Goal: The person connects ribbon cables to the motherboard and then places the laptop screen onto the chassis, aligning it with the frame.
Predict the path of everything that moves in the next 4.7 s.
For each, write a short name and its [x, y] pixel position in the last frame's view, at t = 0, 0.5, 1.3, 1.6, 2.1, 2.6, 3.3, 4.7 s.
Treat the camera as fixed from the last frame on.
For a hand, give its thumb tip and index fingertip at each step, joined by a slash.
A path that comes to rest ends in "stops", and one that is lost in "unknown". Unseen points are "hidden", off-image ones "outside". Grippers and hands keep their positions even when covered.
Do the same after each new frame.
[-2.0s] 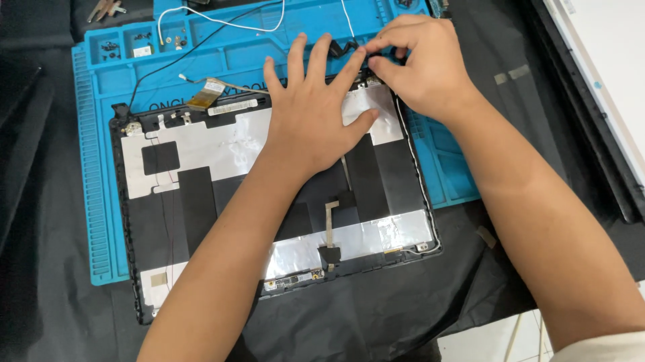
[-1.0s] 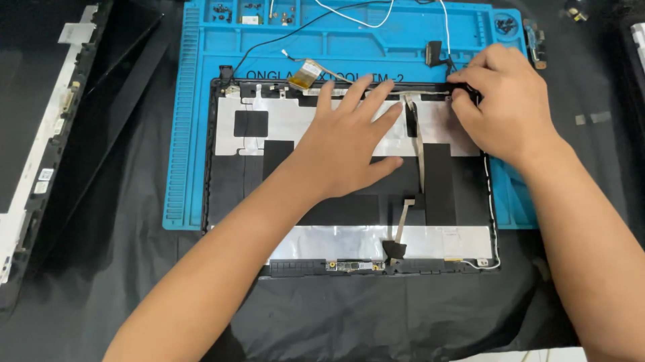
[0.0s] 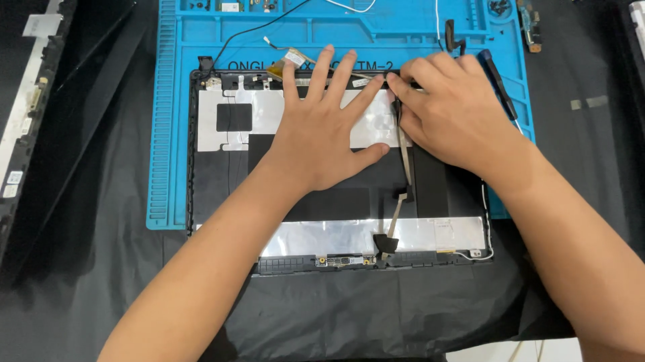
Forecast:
display ribbon cable with yellow connector: [286, 64] [282, 70] [336, 77] [340, 79] [338, 78] [333, 77] [338, 81] [337, 83]
left hand: [386, 149]/[377, 78] [393, 150]/[372, 80] [315, 91]/[323, 68] [316, 89]/[325, 64] [317, 94]/[331, 72] [327, 100]/[329, 83] [321, 109]/[324, 88] [331, 112]/[327, 83]
right hand: [404, 105]/[389, 78] [408, 114]/[392, 91] [360, 87]/[349, 80] [361, 90]/[349, 71] [364, 82]/[348, 80] [360, 86]/[345, 85] [359, 87]/[352, 89] [364, 93]/[346, 87]

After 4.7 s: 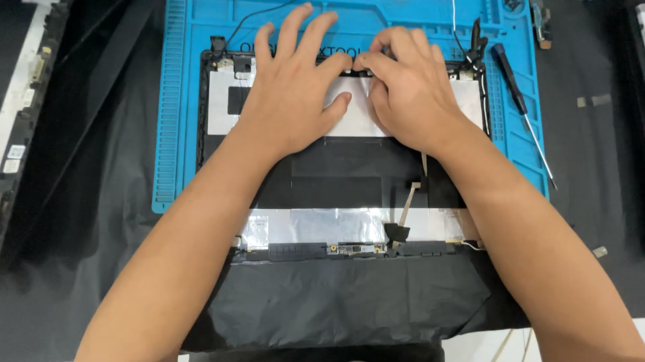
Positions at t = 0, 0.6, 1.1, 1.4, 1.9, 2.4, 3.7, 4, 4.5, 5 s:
display ribbon cable with yellow connector: [354, 67] [369, 70] [373, 71] [375, 69] [375, 70] [374, 71] [391, 68] [394, 68] stops
left hand: [345, 98]/[344, 67] [346, 103]/[356, 69] [356, 115]/[360, 70] [354, 115]/[362, 69] [354, 115]/[360, 70] [352, 120]/[359, 68] [380, 109]/[385, 68] [381, 108]/[384, 68] [381, 109]/[380, 72] [378, 105]/[376, 71]
right hand: [381, 80]/[363, 73] [384, 80]/[377, 64] [395, 76]/[391, 72] [413, 59]/[406, 54] [406, 70]/[405, 61] [405, 79]/[403, 80] [401, 65]/[404, 52] [399, 62]/[405, 51] [402, 61]/[406, 50] [396, 66]/[403, 43]

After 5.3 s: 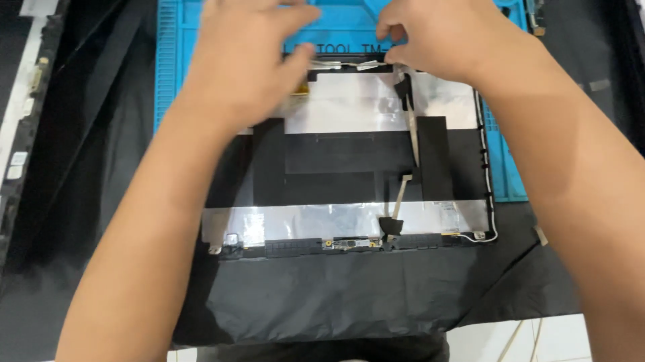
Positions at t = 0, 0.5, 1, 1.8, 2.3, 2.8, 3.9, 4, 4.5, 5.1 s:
display ribbon cable with yellow connector: [348, 65] [302, 70] [300, 74] [309, 84] [308, 80] [306, 79] [306, 83] stops
left hand: [303, 52]/[310, 20] [267, 73]/[275, 53] [259, 60]/[265, 54] [266, 64]/[266, 59] [274, 67]/[274, 53] [272, 64]/[274, 62] [274, 66]/[275, 64] [272, 65]/[274, 66] stops
right hand: [395, 59]/[389, 35] [325, 61]/[315, 59] [318, 59]/[307, 56] [283, 61]/[285, 50] [298, 52]/[295, 47] [298, 59]/[295, 54] [297, 63]/[297, 61] stops

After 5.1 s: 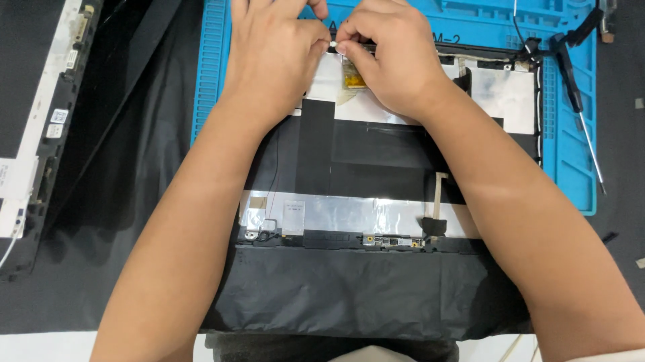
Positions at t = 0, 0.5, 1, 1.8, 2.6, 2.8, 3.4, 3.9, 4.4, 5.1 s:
left hand: [319, 43]/[320, 50] [320, 44]/[319, 49] [316, 39]/[317, 44] [310, 43]/[314, 40] [312, 40]/[316, 36] [307, 45]/[318, 36] [309, 45]/[320, 33] [297, 39]/[317, 29] [303, 43]/[314, 31] [316, 57]/[322, 51]
right hand: [347, 47]/[351, 47] [345, 45]/[347, 45] [353, 36]/[351, 23] [360, 50]/[358, 45] [353, 43]/[361, 39] [356, 40]/[358, 34] [359, 54]/[343, 45] [352, 59]/[338, 46] [339, 64]/[330, 50] [336, 64]/[347, 48]

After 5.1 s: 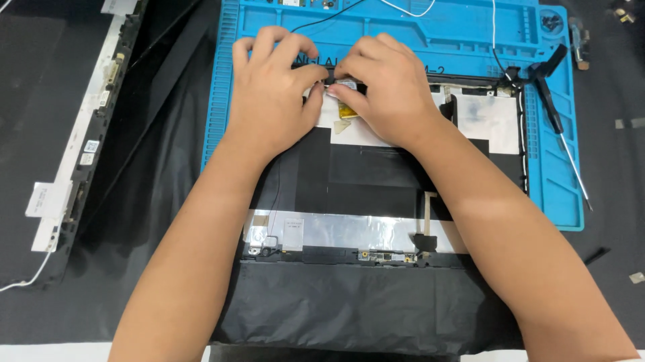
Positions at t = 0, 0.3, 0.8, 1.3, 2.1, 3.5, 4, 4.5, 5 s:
display ribbon cable with yellow connector: [347, 107] [345, 105] [344, 107] [344, 108] [347, 97] [346, 96] [344, 97] stops
left hand: [314, 87]/[320, 83] [311, 79]/[309, 77] [304, 75]/[306, 72] [297, 84]/[303, 78] [300, 86]/[310, 72] [312, 91]/[320, 81] [311, 92]/[320, 78] [304, 86]/[309, 74] [299, 80]/[307, 71]
right hand: [332, 93]/[342, 79] [336, 87]/[342, 74] [339, 88]/[327, 78] [338, 90]/[323, 78] [358, 79]/[345, 67] [347, 74]/[351, 72] [348, 79]/[344, 75] [334, 99]/[340, 81] [334, 97]/[328, 76]

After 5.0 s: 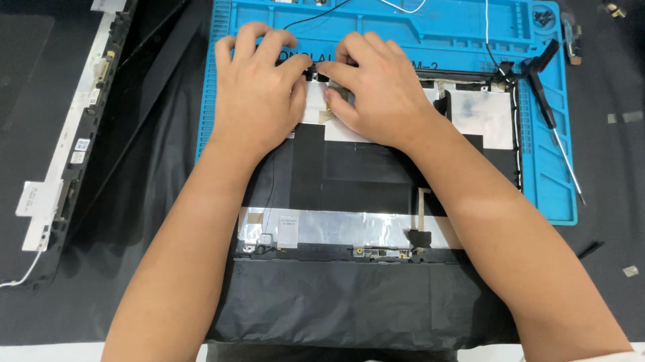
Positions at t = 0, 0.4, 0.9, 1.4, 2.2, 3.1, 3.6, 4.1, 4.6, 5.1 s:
left hand: [294, 78]/[301, 68] [292, 77]/[297, 74] stops

